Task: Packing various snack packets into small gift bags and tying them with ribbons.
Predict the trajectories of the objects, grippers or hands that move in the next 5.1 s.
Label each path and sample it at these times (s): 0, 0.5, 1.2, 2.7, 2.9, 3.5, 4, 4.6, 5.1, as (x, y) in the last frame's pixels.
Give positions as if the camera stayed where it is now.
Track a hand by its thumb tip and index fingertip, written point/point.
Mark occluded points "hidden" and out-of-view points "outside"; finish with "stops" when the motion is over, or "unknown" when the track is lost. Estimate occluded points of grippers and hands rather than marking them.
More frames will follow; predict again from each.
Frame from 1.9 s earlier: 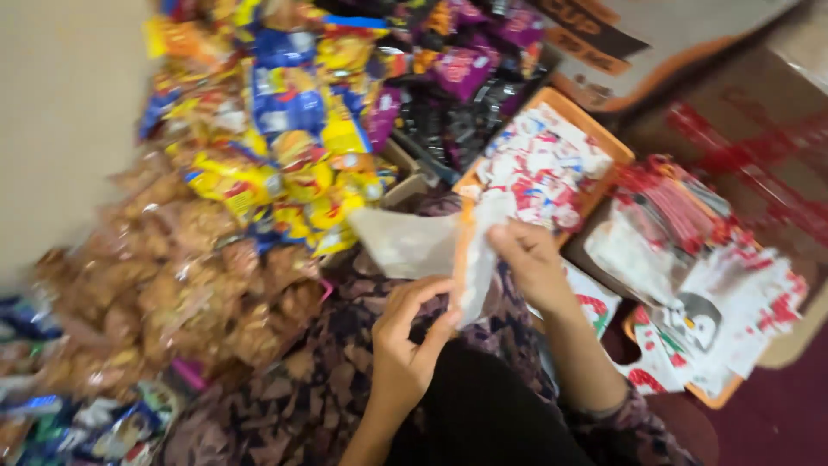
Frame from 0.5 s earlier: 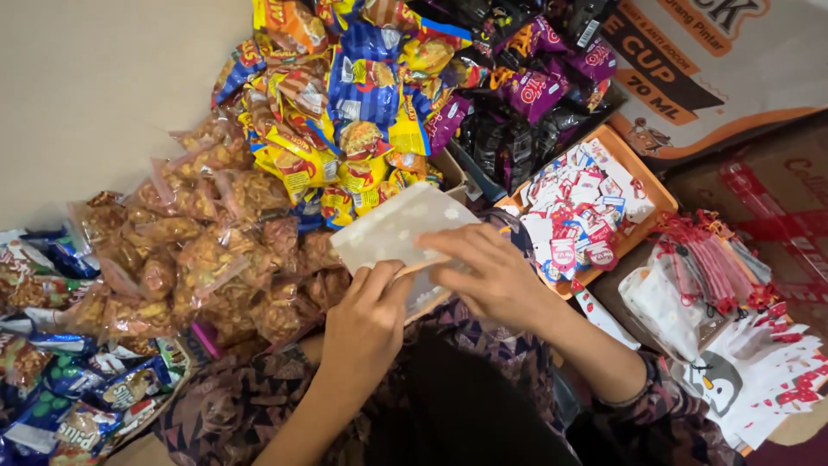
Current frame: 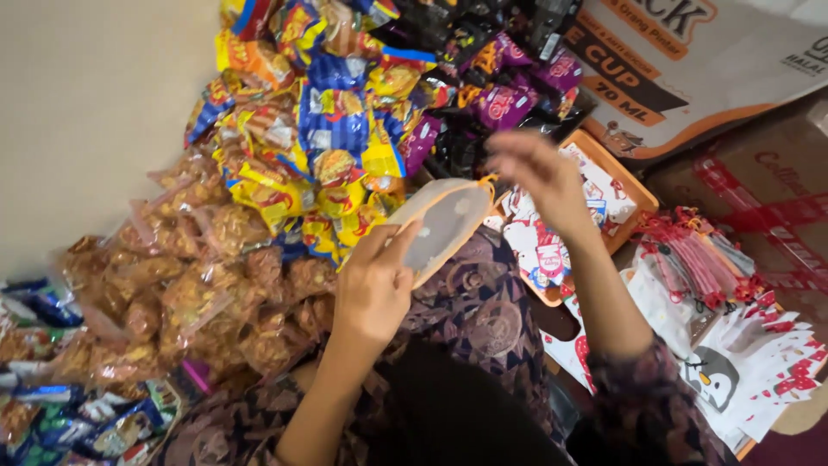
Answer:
translucent daisy gift bag with orange drawstring: (437, 227) (451, 177) (390, 229) (352, 308) (352, 307) (397, 271) (388, 241) (365, 262) (336, 313)
purple and black snack packet: hidden (497, 84) (468, 260) (340, 300) (340, 300) (385, 278) hidden hidden hidden
yellow and blue snack packet: hidden hidden hidden (380, 212) (383, 216) (423, 259) (394, 218) (382, 230) (345, 295)
left hand: (398, 263)/(416, 222) (435, 221)/(447, 180) (406, 290)/(419, 232) (329, 332)/(322, 295) (333, 333)/(322, 292) (390, 288)/(386, 236) (368, 272)/(375, 218) (360, 282)/(369, 231) (358, 330)/(373, 286)
right hand: (499, 170)/(486, 150) (510, 103)/(518, 89) (483, 261)/(466, 255) (366, 237)/(389, 199) (378, 234)/(392, 208) (427, 267)/(426, 246) (380, 262)/(369, 251) (381, 266)/(366, 266) (385, 301)/(381, 298)

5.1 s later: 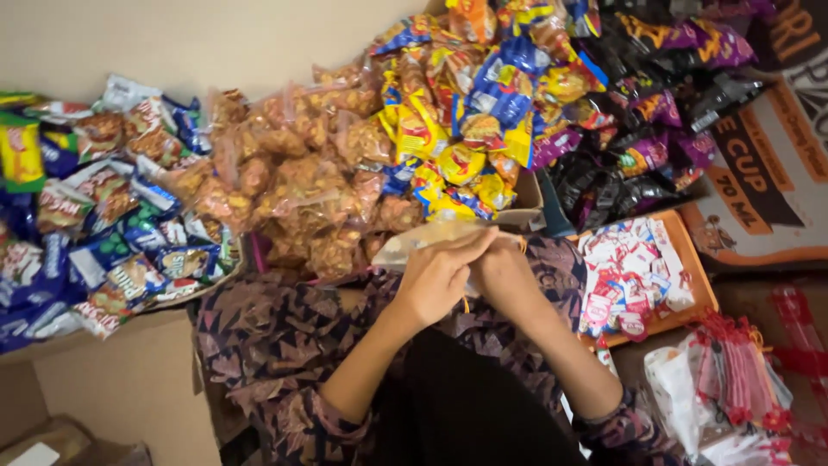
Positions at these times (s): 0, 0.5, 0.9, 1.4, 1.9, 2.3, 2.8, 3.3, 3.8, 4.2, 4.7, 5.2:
translucent daisy gift bag with orange drawstring: (437, 246) (401, 270) (253, 281) (64, 320) (33, 354) (67, 281) (116, 288) (93, 317) (84, 326) (91, 324) (112, 325) (192, 352)
purple and black snack packet: hidden hidden hidden (85, 318) (51, 345) (73, 278) hidden hidden hidden hidden hidden hidden
yellow and blue snack packet: (452, 235) (394, 273) (243, 285) (54, 327) (21, 359) (47, 282) hidden hidden hidden hidden hidden hidden
blue Garuda Pilus snack packet: hidden hidden hidden hidden hidden (46, 208) (111, 287) (103, 311) (77, 316) (83, 317) (119, 319) hidden
blue Goriorio cookie packet: hidden hidden hidden hidden hidden hidden outside outside (65, 304) outside (98, 326) (182, 351)
left hand: (460, 265)/(498, 232) (365, 296)/(382, 287) (226, 292)/(223, 289) (55, 366)/(23, 346) (19, 393)/outside (77, 306)/(11, 284) (119, 320)/(58, 292) (42, 337)/(23, 314) (72, 307)/(54, 298) outside (93, 330)/(83, 331) (145, 359)/(153, 342)
right hand: (474, 260)/(470, 257) (423, 273)/(413, 254) (275, 290)/(250, 271) (175, 231)/(153, 228) (124, 295)/(97, 273) (61, 221)/(54, 181) (127, 307)/(134, 290) (108, 301)/(84, 295) (85, 297)/(57, 293) (92, 296)/(63, 290) (108, 313)/(82, 296) (202, 309)/(220, 299)

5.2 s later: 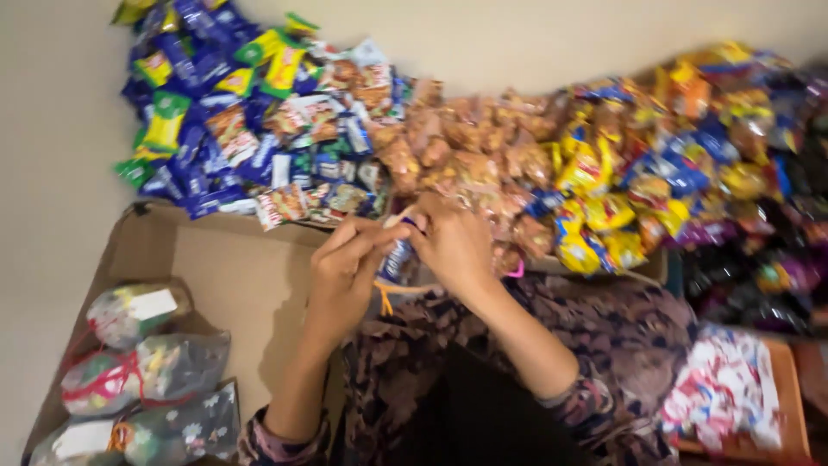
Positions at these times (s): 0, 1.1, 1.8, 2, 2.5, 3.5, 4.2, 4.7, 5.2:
translucent daisy gift bag with orange drawstring: (404, 259) (548, 352) (532, 351) (525, 350) (523, 346) outside outside outside outside
blue Goriorio cookie packet: (399, 255) (552, 357) (531, 355) (525, 356) (527, 345) hidden hidden hidden hidden
left hand: (394, 244)/(409, 234) (508, 361)/(509, 333) (480, 339)/(485, 332) (484, 355)/(477, 328) (452, 339)/(459, 326) outside outside (670, 457)/(671, 465) (666, 454)/(664, 449)
right hand: (404, 233)/(424, 231) (590, 339)/(589, 331) (588, 349)/(586, 341) (585, 349)/(584, 341) (598, 365)/(599, 345) outside outside (735, 403)/(736, 398) (669, 413)/(682, 420)

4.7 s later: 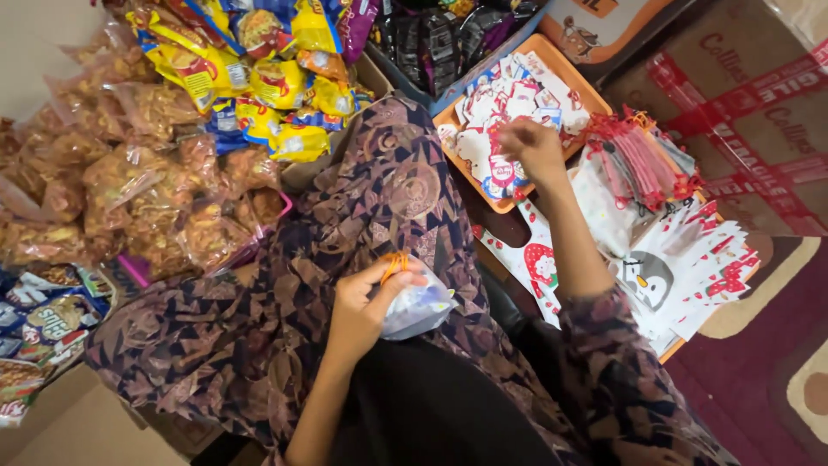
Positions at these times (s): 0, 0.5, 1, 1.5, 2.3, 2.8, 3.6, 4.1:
translucent daisy gift bag with orange drawstring: (414, 304) (420, 302) (420, 300) (409, 305) (400, 305) (398, 304) (395, 313) (389, 311)
pink and white gift tag: hidden hidden (514, 165) (438, 245) (405, 250) (415, 269) (432, 304) hidden
left hand: (412, 275)/(423, 276) (414, 272)/(419, 265) (411, 269)/(417, 263) (414, 267)/(408, 237) (396, 271)/(395, 266) (393, 275)/(389, 280) (389, 278)/(393, 265) (359, 275)/(379, 255)
right hand: (497, 139)/(499, 132) (506, 173)/(519, 168) (495, 165)/(505, 165) (435, 236)/(430, 227) (430, 198)/(417, 212) (415, 215)/(389, 222) (392, 284)/(396, 278) (428, 276)/(417, 283)

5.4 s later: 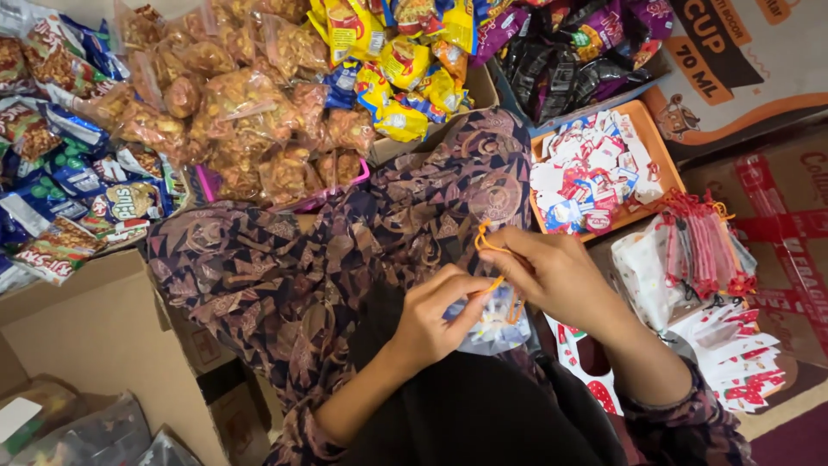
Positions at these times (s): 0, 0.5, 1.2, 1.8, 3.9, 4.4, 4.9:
translucent daisy gift bag with orange drawstring: (489, 321) (483, 322) (477, 288) (479, 293) outside outside outside
pink and white gift tag: hidden (505, 255) (496, 234) (480, 244) hidden hidden hidden
left hand: (488, 291)/(494, 288) (486, 297)/(487, 274) (399, 252)/(422, 277) (483, 311)/(479, 272) outside outside outside
right hand: (483, 261)/(480, 265) (493, 294)/(521, 326) (553, 282)/(542, 285) (575, 280)/(571, 286) unknown

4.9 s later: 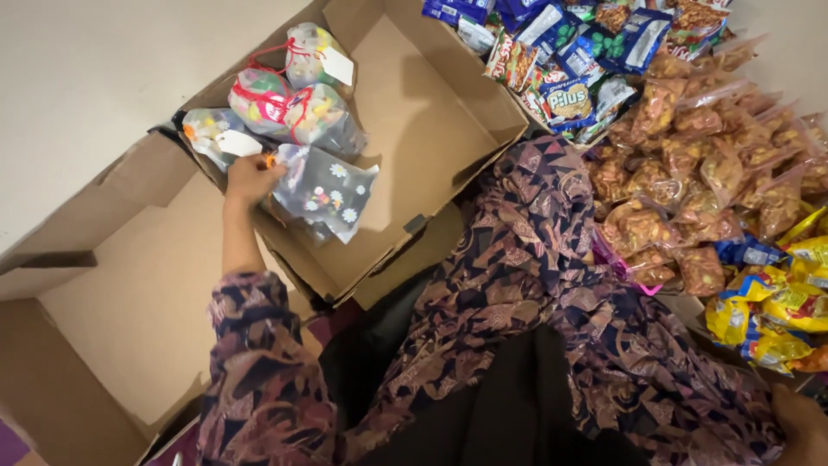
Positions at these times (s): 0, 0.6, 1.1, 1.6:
translucent daisy gift bag with orange drawstring: (323, 190) (308, 183) (311, 192) (314, 195)
left hand: (285, 170)/(269, 176) (282, 174)/(268, 155) (274, 183)/(264, 172) (344, 156)/(301, 126)

